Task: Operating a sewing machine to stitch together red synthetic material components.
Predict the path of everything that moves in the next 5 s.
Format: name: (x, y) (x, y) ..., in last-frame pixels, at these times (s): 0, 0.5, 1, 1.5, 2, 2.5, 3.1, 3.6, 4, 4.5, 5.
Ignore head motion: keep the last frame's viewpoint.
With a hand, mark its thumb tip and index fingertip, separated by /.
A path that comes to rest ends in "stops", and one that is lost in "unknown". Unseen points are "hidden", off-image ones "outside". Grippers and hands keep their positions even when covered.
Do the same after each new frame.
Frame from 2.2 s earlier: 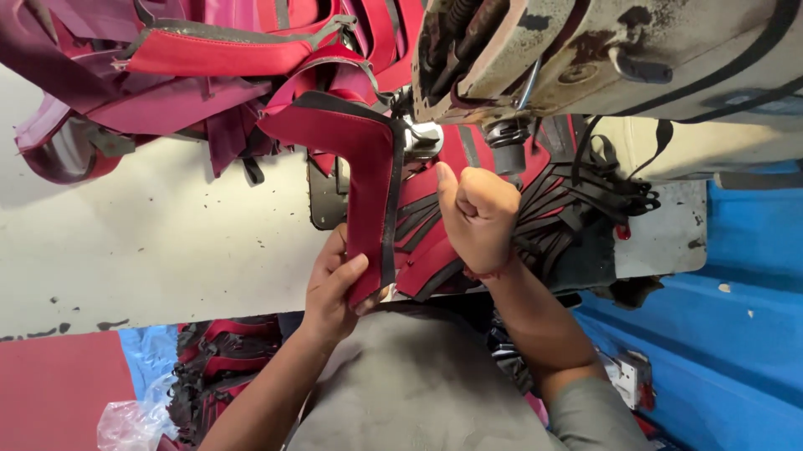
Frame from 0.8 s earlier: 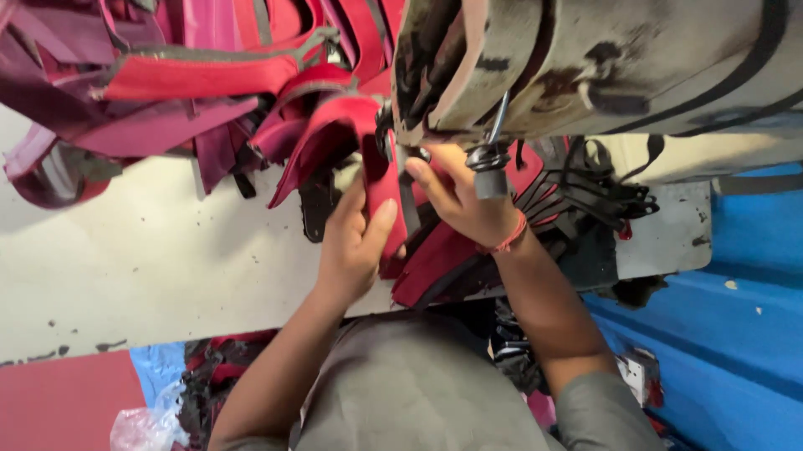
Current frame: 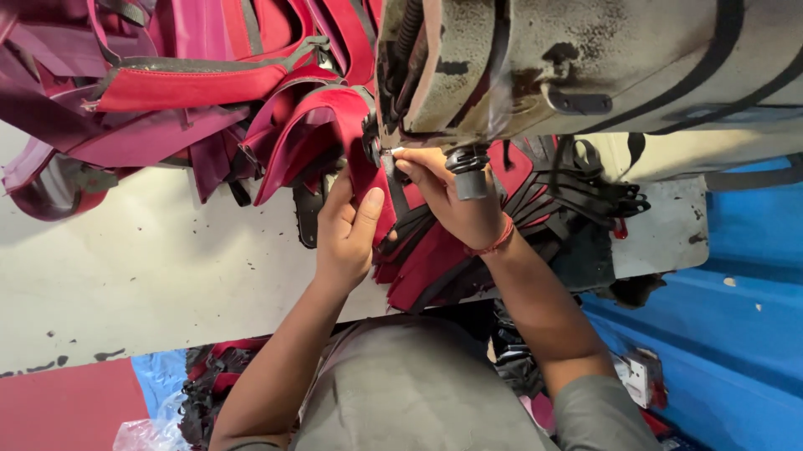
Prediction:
red synthetic piece with dark trim: (351, 123) (351, 109) (357, 98) (351, 97) (350, 76) (327, 73) (327, 73) (327, 73) (327, 73) (327, 73) hidden
red synthetic piece with dark trim: hidden hidden hidden hidden hidden (386, 233) (382, 216) (372, 205) (362, 183) (352, 139) (344, 156)
left hand: (376, 193)/(369, 154) (371, 183)/(367, 147) (364, 195)/(341, 148) (360, 191)/(338, 146) (350, 195)/(336, 158) (390, 244)/(391, 222) (370, 198)/(338, 136) (367, 243)/(345, 194) (352, 220)/(346, 161) (337, 167)/(336, 119) (359, 184)/(362, 155)
right hand: (404, 167)/(401, 151) (434, 157)/(451, 152) (403, 200)/(404, 163) (397, 203)/(385, 168) (419, 221)/(425, 173) (401, 272)/(407, 231) (394, 206)/(389, 165) (391, 208)/(384, 163) (386, 214)/(383, 164) (397, 201)/(385, 167) (410, 211)/(395, 160)

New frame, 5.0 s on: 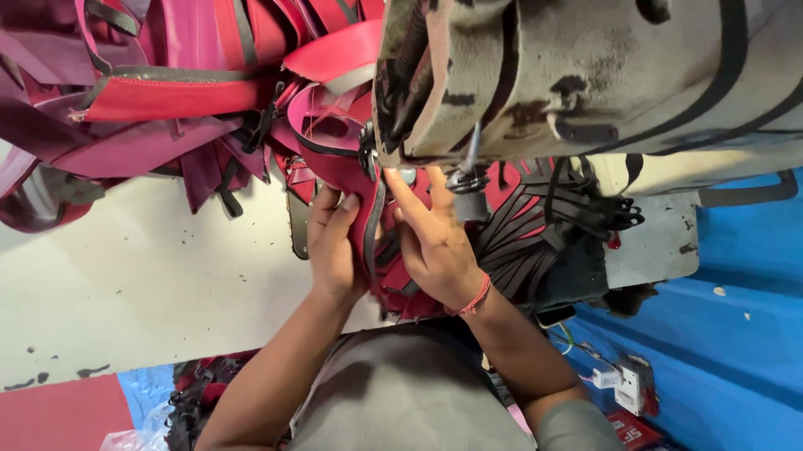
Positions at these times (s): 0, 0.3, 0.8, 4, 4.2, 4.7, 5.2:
red synthetic piece with dark trim: (345, 169) (337, 162) (339, 172) (318, 187) (300, 186) (320, 167) (319, 164)
small metal bobbin cover: (404, 177) (404, 177) (404, 177) (404, 177) (404, 177) (404, 177) (414, 153)
left hand: (359, 197)/(362, 167) (349, 192)/(347, 168) (354, 183)/(343, 186) (354, 227)/(347, 228) (346, 226)/(347, 213) (329, 224)/(328, 217) (332, 224)/(332, 219)
right hand: (409, 224)/(396, 174) (421, 231)/(413, 189) (668, 198)/(704, 183) outside (731, 203)/(749, 174) (415, 143)/(418, 158) (432, 137)/(426, 139)

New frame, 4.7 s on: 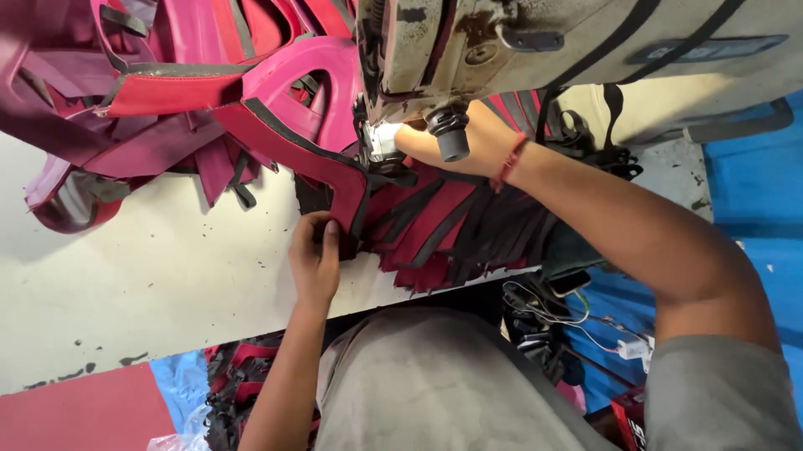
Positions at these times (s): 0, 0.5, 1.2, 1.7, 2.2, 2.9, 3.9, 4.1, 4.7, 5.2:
small metal bobbin cover: (388, 138) (399, 140) hidden hidden hidden hidden (293, 210) stops
metal bobbin with red thread: hidden hidden hidden hidden hidden hidden (410, 234) (412, 242) (405, 256) (399, 250)
left hand: (332, 222)/(331, 217) (335, 222)/(335, 218) (335, 224)/(332, 220) (332, 223)/(328, 218) (367, 168)/(366, 163) (398, 168)/(387, 153) (403, 242)/(405, 218) (394, 245)/(398, 233) (386, 243)/(391, 242) (384, 233)/(386, 231)
right hand: (402, 133)/(408, 149) (422, 129)/(417, 132) (426, 143)/(432, 141) (432, 124)/(423, 132) (441, 126)/(450, 126) (431, 175)/(435, 168) (418, 245)/(420, 226) (421, 250)/(423, 232) (414, 262)/(410, 248) (400, 259)/(400, 231)

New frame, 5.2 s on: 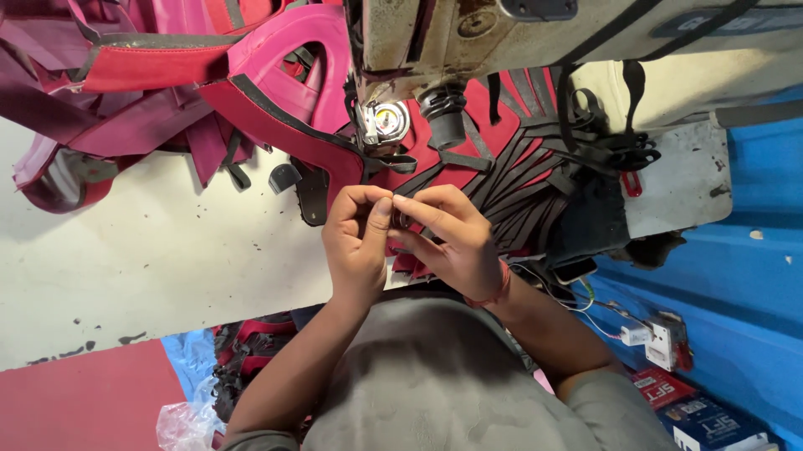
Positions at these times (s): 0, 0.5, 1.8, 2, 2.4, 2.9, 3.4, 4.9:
metal bobbin with red thread: (399, 219) (414, 211) (420, 219) (422, 219) (423, 218) (422, 214) (422, 206) (424, 206)
left hand: (383, 201)/(385, 200) (375, 195)/(378, 201) (362, 218)/(355, 210) (400, 227)/(393, 198) (401, 224)/(392, 224) (402, 218)/(403, 224) (374, 197)/(386, 214) (396, 230)/(396, 232)
right hand: (399, 229)/(400, 198) (414, 226)/(416, 199) (411, 237)/(415, 203) (413, 237)/(420, 199) (415, 237)/(425, 198) (412, 231)/(422, 195) (422, 221)/(422, 193) (427, 222)/(433, 193)

